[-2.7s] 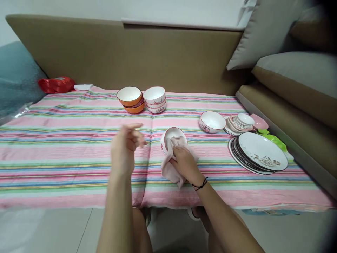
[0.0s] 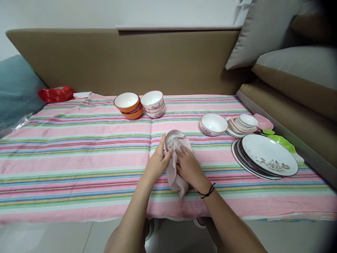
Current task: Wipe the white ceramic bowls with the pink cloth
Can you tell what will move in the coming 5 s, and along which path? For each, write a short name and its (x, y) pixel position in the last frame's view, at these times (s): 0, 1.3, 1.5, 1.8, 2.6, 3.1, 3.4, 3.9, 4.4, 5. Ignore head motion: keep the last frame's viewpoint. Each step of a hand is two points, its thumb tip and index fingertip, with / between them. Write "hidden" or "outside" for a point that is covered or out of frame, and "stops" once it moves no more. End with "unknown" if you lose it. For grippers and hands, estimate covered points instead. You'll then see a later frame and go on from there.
left hand: (173, 149)/(164, 134) (164, 143)/(165, 138) (169, 145)/(165, 137) (170, 144)/(164, 137) (172, 146)/(167, 140) (169, 150)/(170, 144) (169, 150)/(170, 143) (169, 149)/(168, 142) (170, 150)/(169, 143) (170, 143)/(165, 138)
right hand: (175, 161)/(170, 155) (170, 166)/(166, 158) (172, 164)/(168, 153) (172, 162)/(172, 165) (176, 161)/(169, 151) (175, 162)/(169, 153) (175, 161)/(169, 154) (174, 161)/(170, 152) (174, 161)/(170, 151) (175, 164)/(171, 165)

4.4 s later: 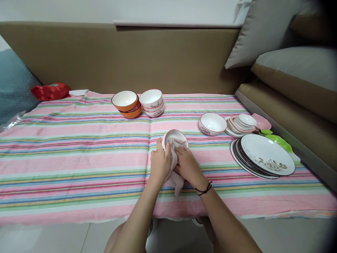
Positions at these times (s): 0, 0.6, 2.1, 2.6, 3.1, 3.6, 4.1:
white ceramic bowl: (175, 143) (176, 146) (167, 149) stops
pink cloth: (174, 167) (174, 173) (174, 171) (173, 174) (173, 176) (173, 177) (173, 171)
left hand: (169, 150)/(168, 142) (170, 143)/(164, 138) (165, 151)/(161, 151) (161, 148)/(158, 152) (163, 150)/(160, 152) stops
right hand: (173, 160)/(169, 151) (174, 164)/(170, 165) (173, 168)/(167, 158) (170, 169)/(168, 172) (170, 169)/(167, 171) (170, 171)/(168, 173) (171, 167)/(164, 158)

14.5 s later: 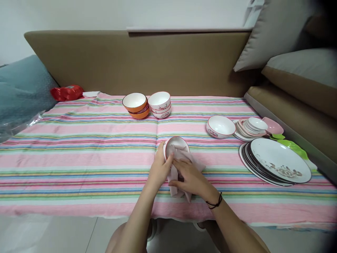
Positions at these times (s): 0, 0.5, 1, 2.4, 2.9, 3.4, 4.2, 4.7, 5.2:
left hand: (172, 151)/(166, 140) (168, 147)/(164, 139) (169, 147)/(162, 141) (164, 146)/(167, 147) (169, 149)/(171, 150) (172, 151)/(169, 138) stops
right hand: (167, 183)/(165, 159) (177, 161)/(174, 168) (174, 174)/(169, 159) (173, 177)/(171, 155) (172, 167)/(168, 159) (175, 167)/(172, 166) (171, 170)/(167, 162) (173, 169)/(170, 168) (174, 168)/(169, 164)

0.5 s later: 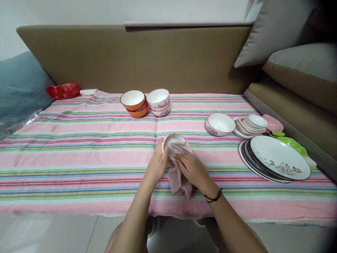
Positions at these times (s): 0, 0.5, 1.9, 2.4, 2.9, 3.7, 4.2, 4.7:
left hand: (167, 146)/(163, 138) (168, 145)/(161, 140) (163, 145)/(166, 146) (167, 147)/(170, 148) (171, 150)/(168, 136) stops
right hand: (176, 160)/(173, 166) (173, 172)/(168, 157) (172, 175)/(170, 153) (171, 165)/(167, 158) (174, 166)/(171, 164) (170, 168)/(166, 160) (172, 167)/(169, 166) (173, 166)/(168, 163)

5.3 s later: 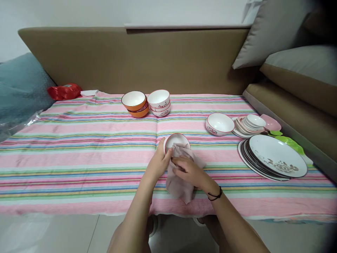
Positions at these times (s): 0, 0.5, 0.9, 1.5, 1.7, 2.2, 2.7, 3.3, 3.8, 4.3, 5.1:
right hand: (175, 167)/(170, 169) (169, 167)/(170, 169) (180, 168)/(170, 163) (180, 165)/(173, 162) (175, 166)/(171, 169) (177, 168)/(174, 171) (180, 166)/(172, 161) (178, 164)/(171, 160) (179, 165)/(172, 155) stops

